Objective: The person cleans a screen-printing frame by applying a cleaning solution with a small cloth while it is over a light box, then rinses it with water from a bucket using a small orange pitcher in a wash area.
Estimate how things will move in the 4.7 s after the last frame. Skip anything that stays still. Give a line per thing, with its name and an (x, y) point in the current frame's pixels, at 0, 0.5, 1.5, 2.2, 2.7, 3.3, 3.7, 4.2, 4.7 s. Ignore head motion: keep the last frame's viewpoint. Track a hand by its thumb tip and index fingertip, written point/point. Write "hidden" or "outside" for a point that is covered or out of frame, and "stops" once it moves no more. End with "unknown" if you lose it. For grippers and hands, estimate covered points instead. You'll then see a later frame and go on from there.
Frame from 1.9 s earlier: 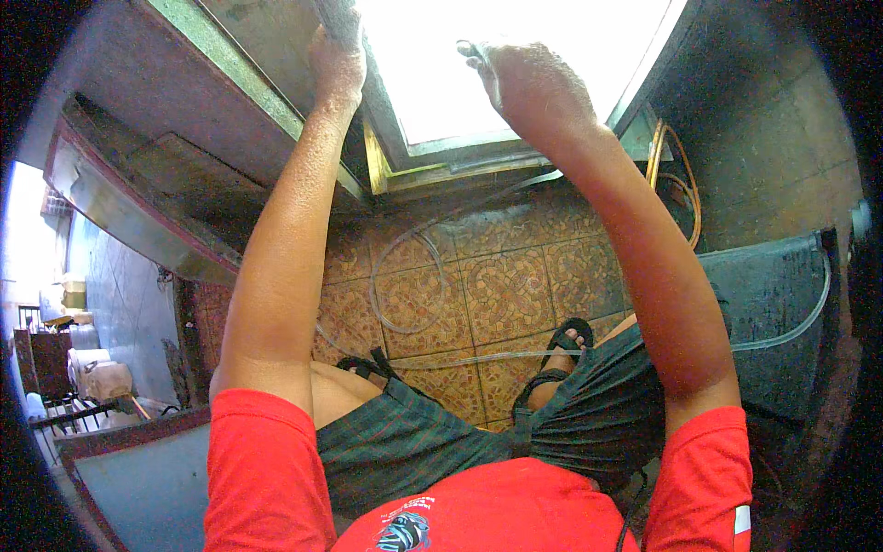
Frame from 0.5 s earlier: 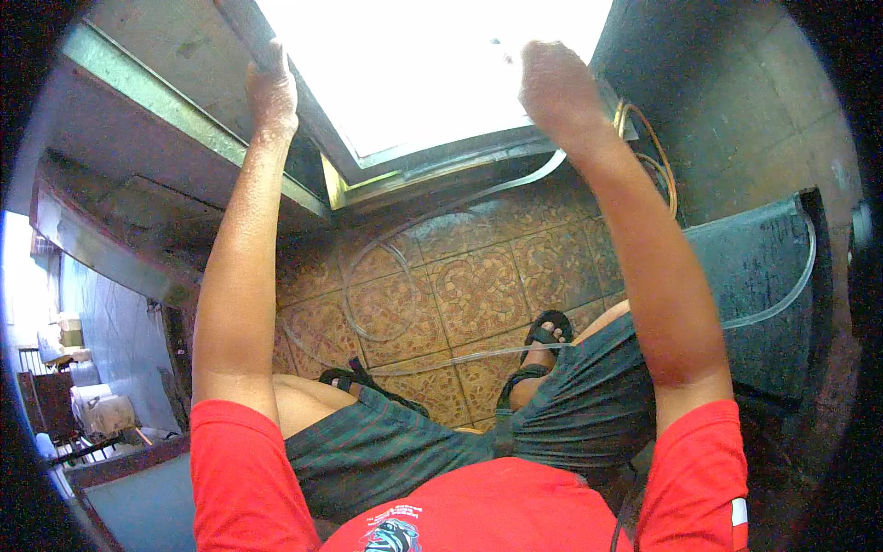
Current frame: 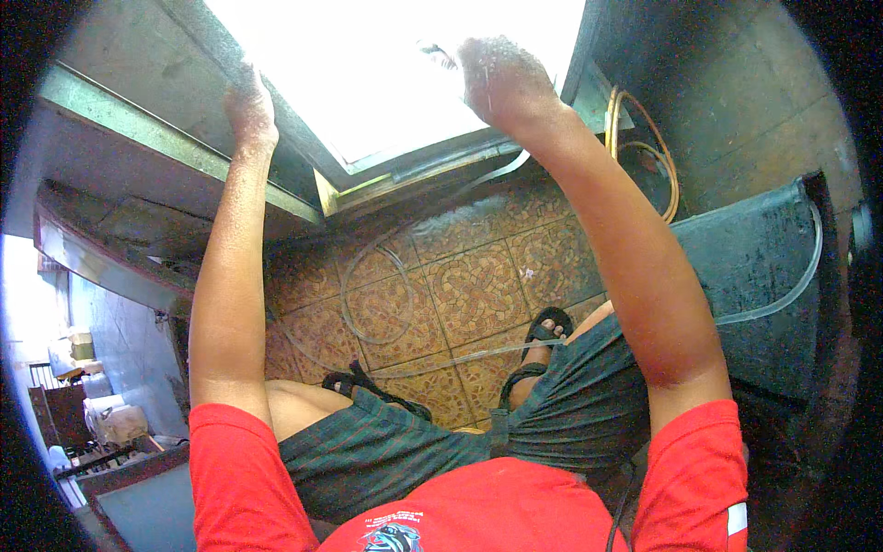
light blue mesh screen with metal frame: (400, 72) (396, 79) (397, 67) (393, 46) (400, 42) (396, 14) (396, 1) outside outside
spray nozzle with clear hose: (441, 54) (424, 53) (470, 47) (410, 70) (398, 72) (404, 66) (431, 39) (370, 31) (456, 24)
left hand: (246, 56)/(256, 67) (245, 57)/(250, 81) (238, 59)/(247, 71) (248, 59)/(257, 74) (252, 60)/(264, 70) (265, 57)/(276, 70) (258, 59)/(272, 75) (262, 61)/(272, 72) (267, 67)/(274, 71)
right hand: (461, 62)/(465, 54) (450, 68)/(446, 58) (490, 64)/(505, 65) (414, 84)/(427, 85) (402, 86)/(413, 91) (408, 87)/(410, 76) (425, 66)/(429, 60) (375, 57)/(372, 46) (462, 53)/(465, 42)

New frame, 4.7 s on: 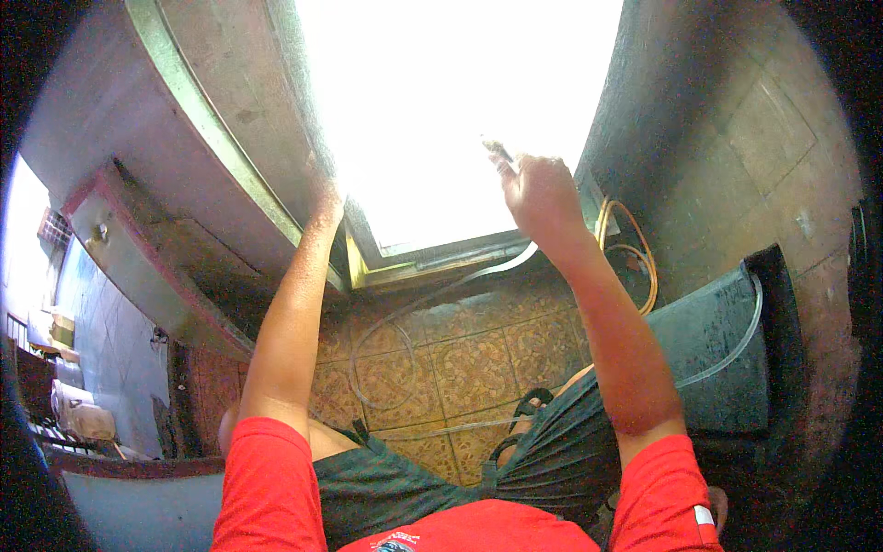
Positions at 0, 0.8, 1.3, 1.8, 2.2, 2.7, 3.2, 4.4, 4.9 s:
light blue mesh screen with metal frame: (448, 99) (438, 102) (444, 103) (436, 103) (433, 93) (457, 74) (456, 71) (447, 79) (456, 75)
spray nozzle with clear hose: (498, 150) (510, 121) (536, 128) (541, 131) (509, 120) (521, 81) (553, 27) (420, 6) (635, 103)
left hand: (338, 144)/(339, 148) (320, 145)/(321, 150) (330, 142)/(329, 150) (324, 146)/(325, 156) (319, 147)/(315, 157) (341, 144)/(339, 155) (337, 149)/(338, 160) (347, 144)/(344, 153) (347, 144)/(344, 152)
right hand: (499, 176)/(501, 165) (505, 145)/(523, 160) (531, 142)/(553, 159) (537, 150)/(551, 159) (510, 148)/(510, 136) (527, 87)/(529, 78) (547, 31)/(553, 27) (415, 20)/(423, 20) (633, 102)/(625, 106)

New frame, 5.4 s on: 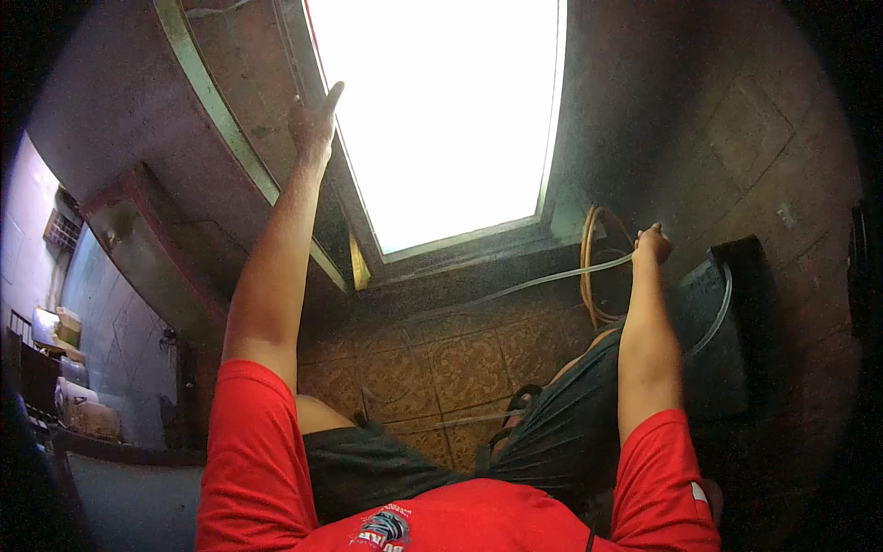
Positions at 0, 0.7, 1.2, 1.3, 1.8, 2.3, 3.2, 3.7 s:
light blue mesh screen with metal frame: (441, 110) (459, 106) (205, 289) (165, 314) (148, 443) (162, 513) (177, 531) (183, 484)
spray nozzle with clear hose: (654, 230) (675, 232) (642, 227) (667, 207) (649, 199) (630, 203) (633, 188) (635, 221)
left hand: (340, 85)/(300, 96) (319, 65)/(297, 65) (37, 199)/(41, 188) unknown
right hand: (659, 222)/(647, 230) (658, 223)/(651, 229) (644, 216)/(649, 229) (654, 205)/(659, 216) (648, 196)/(649, 206) (628, 191)/(630, 209) (631, 184)/(632, 195) (622, 212)/(624, 216)

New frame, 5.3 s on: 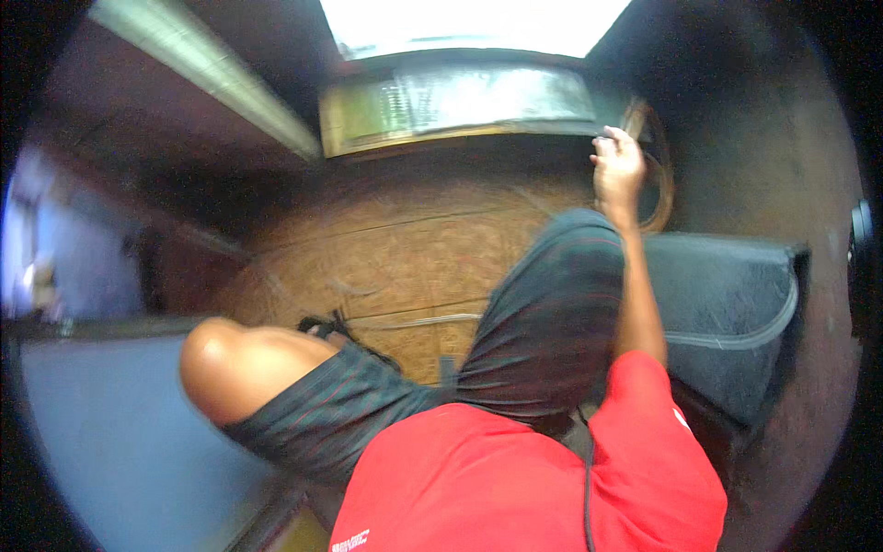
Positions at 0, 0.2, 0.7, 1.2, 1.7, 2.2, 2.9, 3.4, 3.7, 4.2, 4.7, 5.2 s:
light blue mesh screen with metal frame: hidden (118, 419) (135, 425) (154, 430) (141, 428) (144, 457) (168, 471) (176, 460) (173, 466) (175, 470) (181, 501) outside
orange plastic pitcher: hidden hidden hidden (448, 448) (448, 448) (448, 448) (448, 448) (440, 425) (440, 423) (537, 459) (798, 395) (731, 342)
right hand: (601, 140)/(605, 131) (625, 83)/(621, 66) (452, 160)/(459, 142) unknown

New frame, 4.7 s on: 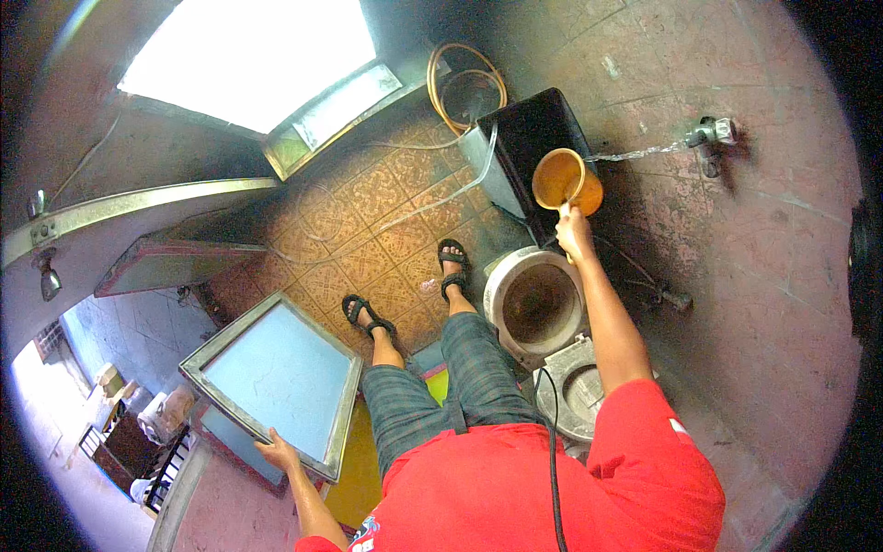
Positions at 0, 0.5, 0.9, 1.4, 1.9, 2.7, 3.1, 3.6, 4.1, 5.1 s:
light blue mesh screen with metal frame: (276, 379) (315, 354) (318, 311) (298, 293) (328, 285) (326, 296) (339, 298) (337, 297) (308, 305) (343, 448)
orange plastic pitcher: (567, 182) (533, 167) (563, 175) (536, 141) (362, 114) (365, 169) (374, 239) (341, 270) (581, 133) (595, 141)
left hand: (268, 427)/(256, 438) (296, 428)/(276, 431) (292, 370)/(277, 372) (271, 290)/(243, 285) (285, 235)/(263, 225) (338, 282)/(329, 274) (371, 307)/(371, 296) (377, 302)/(375, 294) (324, 298)/(310, 284) (358, 439)/(351, 445)
right hand: (561, 214)/(562, 215) (530, 189)/(529, 191) (577, 198)/(573, 208) (563, 175)/(559, 190) (389, 165)/(407, 156) (439, 196)/(437, 175) (439, 234)/(436, 223) (425, 267)/(415, 256) (602, 164)/(595, 172) (613, 169)/(607, 174)

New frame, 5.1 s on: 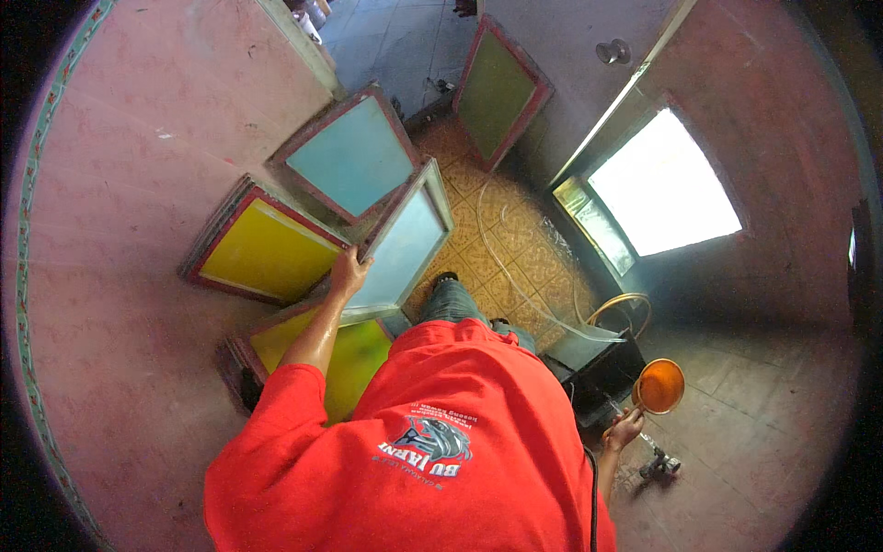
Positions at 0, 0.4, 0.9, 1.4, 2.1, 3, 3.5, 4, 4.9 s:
light blue mesh screen with metal frame: (400, 246) (373, 262) (365, 245) (360, 207) (367, 169) (361, 164) stops
orange plastic pitcher: (660, 386) (653, 389) (656, 392) (653, 373) (633, 351) (526, 433) (486, 432) (524, 425) (598, 384)
olive green mesh screen with red frame: (497, 92) (497, 92) (497, 92) (497, 92) (497, 92) (498, 75) (482, 80) (463, 94) (597, 229)
left hand: (374, 259)/(361, 251) (346, 258)/(332, 260) (346, 258)/(340, 250) (353, 222)/(348, 218) (349, 162)/(345, 163) (496, 67)/(515, 55) (472, 61)/(494, 49) (456, 88)/(464, 81) (599, 217)/(600, 208)
right hand: (642, 408)/(634, 408) (636, 411)/(630, 411) (634, 419)/(629, 420) (632, 400)/(627, 403) (612, 379)/(606, 383) (488, 446)/(481, 440) (443, 435)/(439, 428) (487, 430)/(485, 423) (586, 383)/(583, 383)

